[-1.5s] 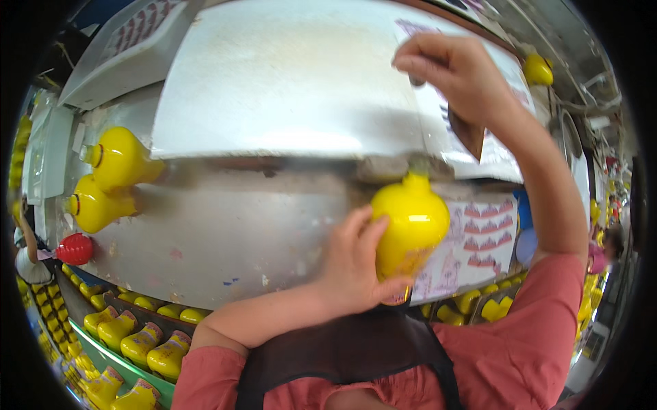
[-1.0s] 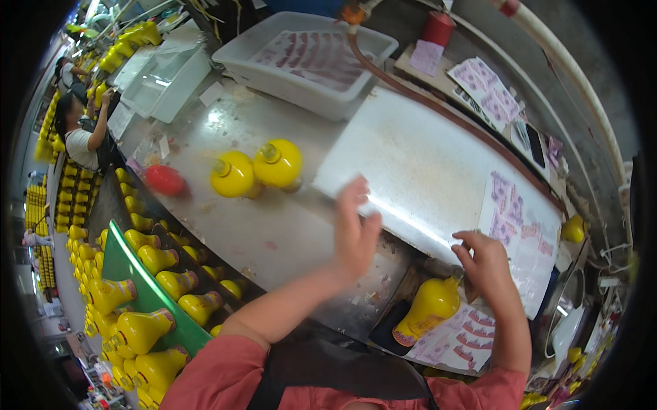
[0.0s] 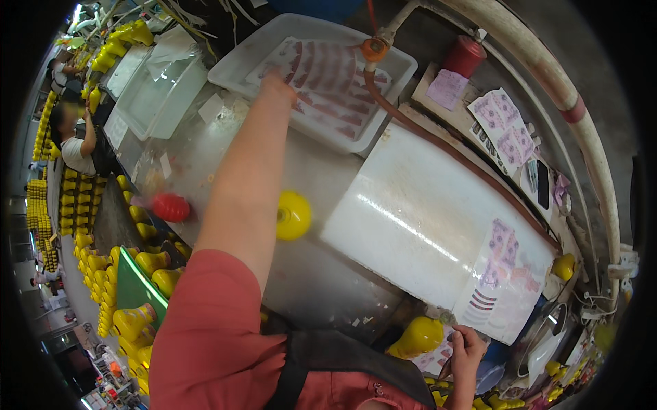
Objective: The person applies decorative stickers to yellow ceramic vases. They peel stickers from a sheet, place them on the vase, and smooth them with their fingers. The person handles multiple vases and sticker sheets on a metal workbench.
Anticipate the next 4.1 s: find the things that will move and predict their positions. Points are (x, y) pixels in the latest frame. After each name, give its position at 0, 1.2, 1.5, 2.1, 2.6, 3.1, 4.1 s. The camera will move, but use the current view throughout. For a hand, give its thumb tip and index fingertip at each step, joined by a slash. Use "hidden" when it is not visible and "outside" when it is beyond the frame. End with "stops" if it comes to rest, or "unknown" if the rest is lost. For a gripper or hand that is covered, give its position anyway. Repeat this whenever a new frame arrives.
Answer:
large sheet of red and purple decals: (326, 84) (321, 92) (320, 91) (321, 91) (322, 91) (315, 94) (311, 88)
brown scraper: hidden (446, 335) (445, 334) (442, 335) (440, 337) (437, 345) (433, 330)
left hand: (275, 64)/(288, 66) (278, 56)/(280, 60) (279, 56)/(280, 59) (279, 63)/(276, 64) (281, 77)/(277, 70) (277, 89)/(276, 80) (274, 63)/(275, 60)
right hand: (456, 331)/(454, 329) (453, 298)/(450, 296) (453, 299)/(450, 296) (450, 301)/(448, 299) (449, 303)/(447, 302) (447, 312)/(446, 309) (433, 290)/(430, 285)

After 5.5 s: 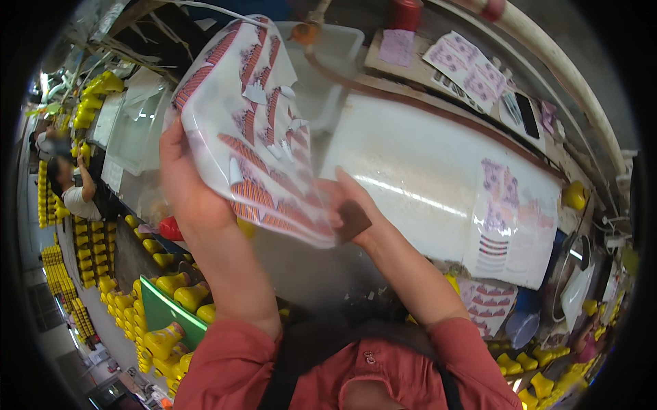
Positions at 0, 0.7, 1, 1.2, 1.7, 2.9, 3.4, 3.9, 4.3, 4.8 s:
large sheet of red and purple decals: (255, 133) (398, 176) (392, 178) stops
brown scraper: (351, 220) (459, 235) (459, 242) (461, 249) (422, 280) (436, 219) (418, 205) (419, 207) (420, 208) (419, 214)
left hand: (171, 118)/(194, 94) (354, 177)/(348, 160) (327, 192)/(322, 184) (316, 199)/(304, 189) (368, 221)/(383, 212) (391, 174)/(399, 167) (379, 168)/(391, 163) (376, 170)/(393, 165) stops
right hand: (328, 177)/(306, 184) (453, 212)/(454, 192) (457, 219)/(458, 200) (465, 219)/(471, 200) (413, 237)/(406, 226) (431, 179)/(426, 166) (416, 170)/(417, 163) (416, 172)/(415, 163) (415, 173)/(417, 167) (405, 191)/(406, 187)

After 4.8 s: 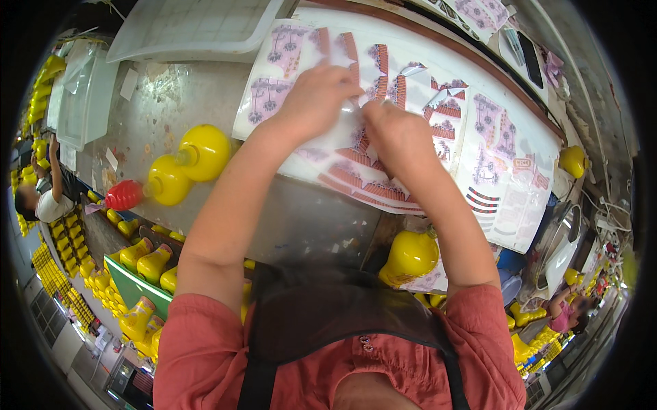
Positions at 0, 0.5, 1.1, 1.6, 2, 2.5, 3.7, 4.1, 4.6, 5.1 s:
brown scraper: (391, 155) (389, 164) (417, 150) (437, 117) (439, 95) (428, 128) (451, 164) (453, 145) (473, 135) (451, 123)
left hand: (330, 97)/(355, 93) (322, 103)/(345, 104) (316, 134)/(340, 117) (390, 127)/(398, 105) (389, 127)/(397, 107) (388, 131)/(396, 108) (382, 138)/(400, 139) (399, 135)/(416, 124) (397, 139)/(414, 122) (400, 156)/(408, 126)
right hand: (372, 125)/(373, 121) (379, 117)/(363, 97) (413, 99)/(405, 84) (425, 76)/(418, 66) (414, 62)/(416, 69) (420, 80)/(409, 64) (444, 120)/(432, 105) (452, 101)/(443, 86) (450, 91)/(452, 90) (439, 80)/(432, 74)

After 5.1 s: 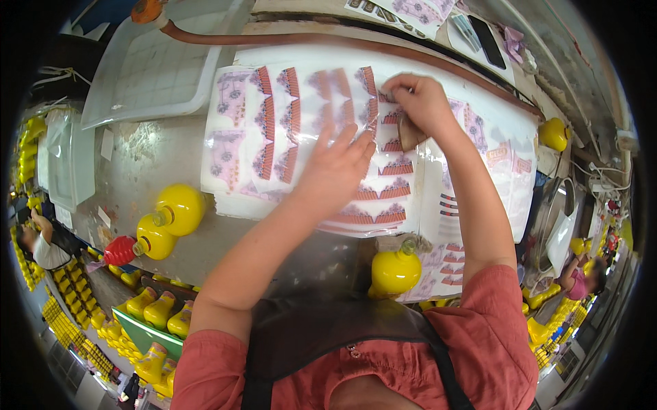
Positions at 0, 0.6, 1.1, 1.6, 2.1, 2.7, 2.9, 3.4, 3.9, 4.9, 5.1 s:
yellow ceramic vase: (395, 272) (395, 272) (395, 272) (395, 272) (395, 272) (395, 272) (395, 272) (395, 272) (395, 272) (392, 281) (393, 288)
brown scraper: (411, 133) (399, 144) (424, 195) (429, 250) (441, 258) (460, 235) (468, 216) (484, 236) (434, 272) (393, 293) (403, 298)
clear label decal with lettering: hidden hidden hidden (391, 296) (391, 296) (391, 296) (391, 296) (391, 296) (391, 296) (389, 267) (390, 270)
left hand: (364, 178)/(366, 147) (361, 171)/(368, 147) (344, 172)/(343, 136) (343, 146)/(339, 104) (325, 138)/(320, 95) (314, 138)/(319, 105) (312, 129)/(311, 94) (293, 212)/(298, 164) (340, 269)/(343, 243) (382, 281)/(365, 245) (384, 289)/(364, 249)
right hand: (389, 92)/(382, 87) (379, 101)/(369, 84) (412, 145)/(406, 123) (424, 206)/(422, 186) (440, 216)/(439, 200) (459, 191)/(458, 173) (465, 170)/(463, 151) (496, 212)/(484, 189) (442, 263)/(428, 252) (387, 277)/(416, 240) (397, 278)/(423, 244)

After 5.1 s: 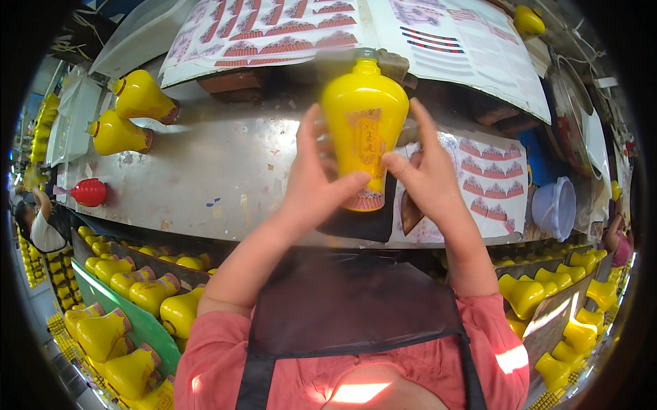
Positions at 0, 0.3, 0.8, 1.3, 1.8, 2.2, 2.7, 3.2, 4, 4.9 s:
brown scraper: (411, 210) (406, 175) (404, 187) (411, 197) (431, 201) (436, 216) (449, 213) (451, 230) (451, 235) (462, 230)
clear label decal with lettering: (365, 135) (367, 140) (365, 145) (366, 140) (375, 136) (391, 170) (396, 167) (395, 176) (402, 165) (422, 167)
left hand: (365, 171)/(319, 106) (351, 132)/(339, 99) (357, 138)/(350, 125) (361, 136)/(352, 126) (377, 142)/(370, 129) (389, 163)/(380, 141) (385, 174)/(382, 158) (381, 182)/(379, 165) (393, 179)/(387, 153) (406, 179)/(401, 157)
right hand: (386, 159)/(411, 106) (392, 125)/(385, 97) (380, 134)/(383, 124) (378, 142)/(380, 133) (387, 134)/(389, 129) (392, 153)/(394, 143) (404, 148)/(402, 125) (410, 162)/(398, 163) (413, 165)/(400, 157) (439, 151)/(426, 155)

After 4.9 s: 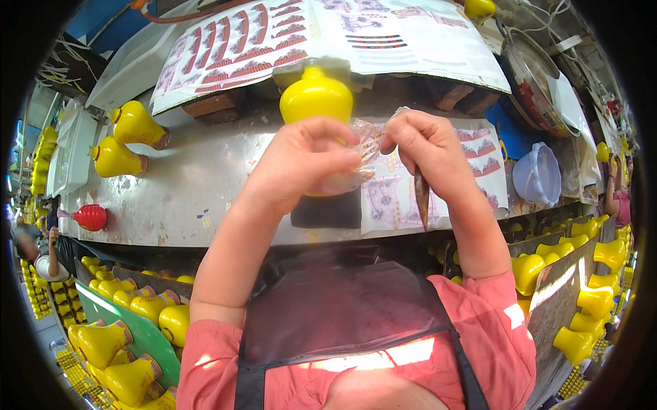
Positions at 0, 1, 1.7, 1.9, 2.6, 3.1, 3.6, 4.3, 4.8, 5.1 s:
brown scraper: (422, 198) (448, 207) (555, 100) (557, 113) (563, 106) (558, 121) (522, 118) (414, 202) (389, 211) (365, 172)
clear label decal with lettering: (368, 146) (409, 115) (540, 62) (538, 81) (547, 87) (487, 84) (417, 103) (321, 118) stops
left hand: (356, 159)/(350, 142) (400, 121)/(396, 97) (359, 115)/(366, 103) (334, 118)/(341, 110) (343, 101)/(349, 98) (461, 99)/(458, 66) (365, 129)/(365, 124) (289, 96)/(295, 88) (315, 85)/(320, 72) (291, 75)/(294, 61)
right hand: (381, 128)/(374, 137) (423, 145)/(413, 140) (549, 59)/(549, 59) (553, 91)/(556, 90) (560, 81)/(562, 82) (499, 74)/(503, 77) (439, 81)/(445, 82) (364, 143)/(367, 140) (358, 155)/(363, 149) (356, 119)/(341, 90)

